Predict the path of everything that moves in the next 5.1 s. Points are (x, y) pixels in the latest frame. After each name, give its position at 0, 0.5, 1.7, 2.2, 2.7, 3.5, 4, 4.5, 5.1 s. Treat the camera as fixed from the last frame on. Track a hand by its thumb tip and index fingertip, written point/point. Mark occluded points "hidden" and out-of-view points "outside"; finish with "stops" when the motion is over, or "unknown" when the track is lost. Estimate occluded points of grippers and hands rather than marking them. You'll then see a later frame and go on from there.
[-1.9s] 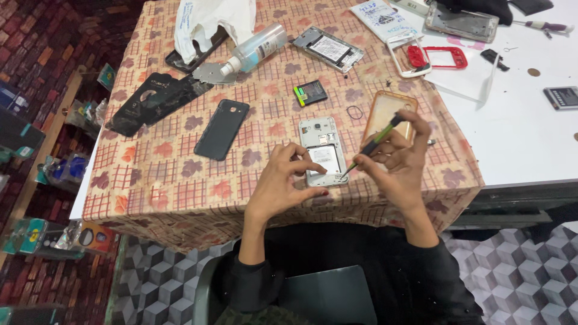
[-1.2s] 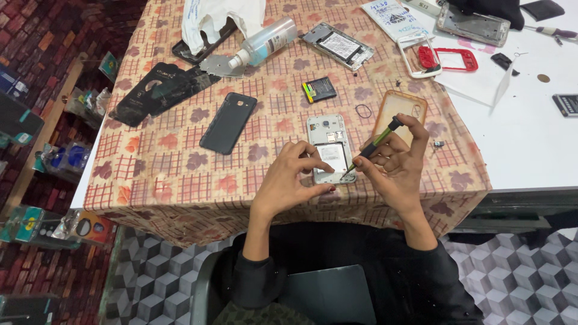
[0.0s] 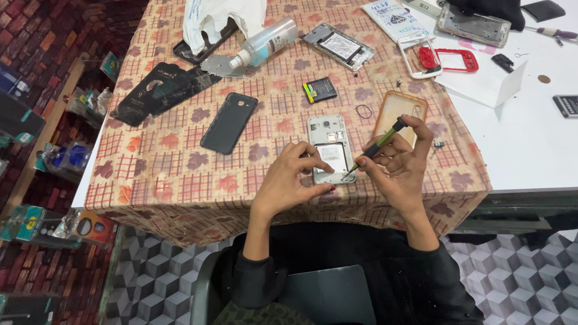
black and green screwdriver: (374, 148) (373, 156) (350, 153) (358, 162) (365, 151) (457, 106) (436, 140) stops
right hand: (361, 159)/(403, 120) (359, 169)/(398, 137) (348, 166)/(367, 127) (348, 172)/(373, 144) (355, 168)/(385, 132) (434, 124)/(509, 89) (426, 154)/(465, 110) (429, 151)/(476, 108) (425, 151)/(474, 108)

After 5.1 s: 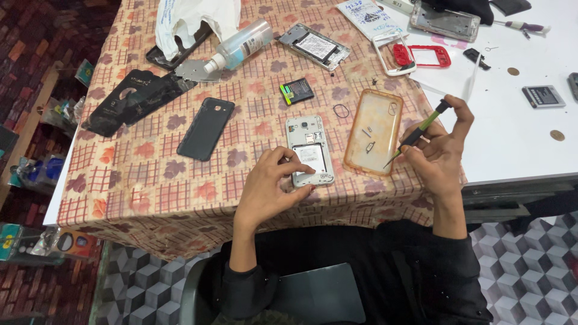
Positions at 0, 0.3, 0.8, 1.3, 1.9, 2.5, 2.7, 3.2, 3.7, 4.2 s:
black and green screwdriver: (415, 135) (408, 135) (346, 149) (345, 150) (345, 149) (342, 152) (344, 151) (340, 156) (322, 153) (326, 153)
right hand: (406, 146)/(450, 102) (392, 146)/(444, 102) (338, 161)/(375, 114) (336, 162)/(373, 115) (336, 163)/(372, 114) (334, 166)/(369, 119) (336, 165)/(372, 117) (331, 169)/(358, 127) (319, 167)/(330, 131) (321, 168)/(341, 134)

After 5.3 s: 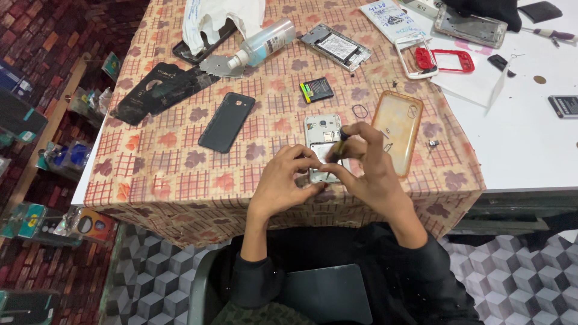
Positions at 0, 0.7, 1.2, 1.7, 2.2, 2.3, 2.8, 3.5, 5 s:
black and green screwdriver: (335, 153) (325, 154) (402, 131) (418, 137) (409, 137) (409, 137) (416, 136) (387, 148) (371, 146)
left hand: (322, 186)/(320, 168) (321, 188)/(315, 168) (322, 187)/(322, 170) (322, 186)/(321, 170) (323, 188)/(321, 171) (322, 187)/(321, 171) (326, 188)/(323, 170) (340, 185)/(338, 170) (340, 185)/(338, 170)
right hand: (324, 168)/(352, 132) (316, 170)/(333, 130) (389, 141)/(440, 109) (405, 145)/(456, 110) (397, 148)/(442, 106) (397, 148)/(443, 107) (402, 145)/(454, 112) (375, 158)/(422, 122) (359, 159)/(395, 118)

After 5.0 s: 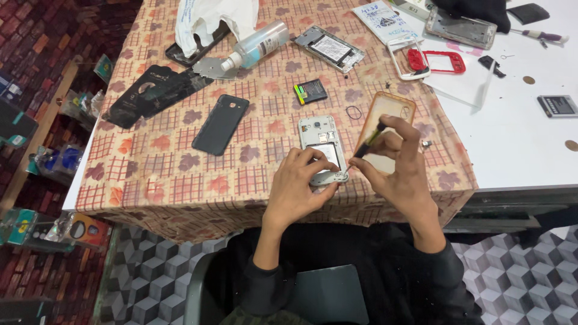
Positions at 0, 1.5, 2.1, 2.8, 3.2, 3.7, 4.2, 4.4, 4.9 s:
black and green screwdriver: (366, 146) (360, 151) (364, 147) (363, 155) (380, 146) (406, 134) (395, 138) (404, 139) (403, 140)
white phone with back cover and battery removed: (322, 151) (324, 150) (324, 149) (322, 150) (323, 149) (315, 150) (309, 147) (309, 147) (310, 153)
left hand: (335, 186)/(333, 171) (335, 184)/(334, 170) (336, 184)/(334, 169) (336, 185)/(331, 170) (335, 183)/(332, 170) (318, 173)/(311, 161) (301, 174)/(314, 170) stops
right hand: (354, 160)/(389, 119) (353, 160)/(368, 134) (354, 160)/(388, 125) (350, 165)/(387, 137) (370, 156)/(413, 125) (393, 143)/(447, 118) (383, 151)/(428, 113) (389, 148)/(439, 116) (392, 148)/(438, 115)

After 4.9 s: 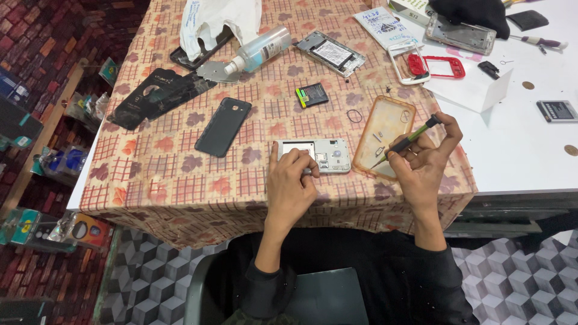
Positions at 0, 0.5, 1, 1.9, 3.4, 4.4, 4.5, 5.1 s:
black and green screwdriver: (404, 144) (403, 135) (371, 133) (367, 135) (345, 138) (350, 117) (348, 117) (344, 113)
white phone with back cover and battery removed: (312, 156) (314, 160) (318, 161) (318, 161) (318, 159) (316, 149) (316, 148) (319, 145)
left hand: (302, 174)/(312, 174) (330, 177)/(326, 166) (334, 177)/(326, 155) (335, 176)/(328, 152) (333, 175)/(328, 156) (327, 133)/(327, 125) stops
right hand: (392, 152)/(438, 120) (388, 145)/(443, 113) (359, 144)/(404, 105) (356, 147)/(396, 105) (345, 144)/(359, 113) (343, 120)/(370, 90) (345, 117)/(366, 86) (336, 131)/(359, 86)

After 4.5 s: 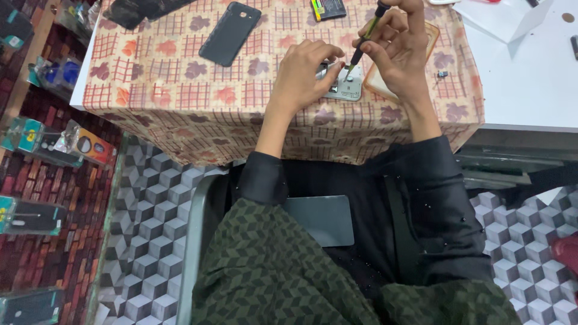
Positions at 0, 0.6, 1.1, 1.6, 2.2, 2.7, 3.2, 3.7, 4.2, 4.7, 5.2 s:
black and green screwdriver: (363, 44) (359, 39) (385, 21) (380, 22) (379, 25) (374, 24) (371, 27) (373, 27) (373, 27) (375, 28) (398, 16)
left hand: (339, 65)/(339, 58) (339, 68)/(340, 57) (332, 62)/(334, 56) (342, 72)/(334, 61) (342, 72)/(333, 61) (339, 66)/(335, 62) (346, 62)/(346, 61) (345, 63)/(349, 62) (341, 63)/(348, 60) (345, 63)/(349, 60) (357, 59)/(353, 57)
right hand: (360, 44)/(388, 6) (348, 61)/(381, 6) (372, 29)/outside (364, 31)/outside (362, 31)/outside (372, 39)/outside (367, 34)/outside (372, 25)/outside (369, 32)/outside (365, 29)/outside (400, 5)/outside

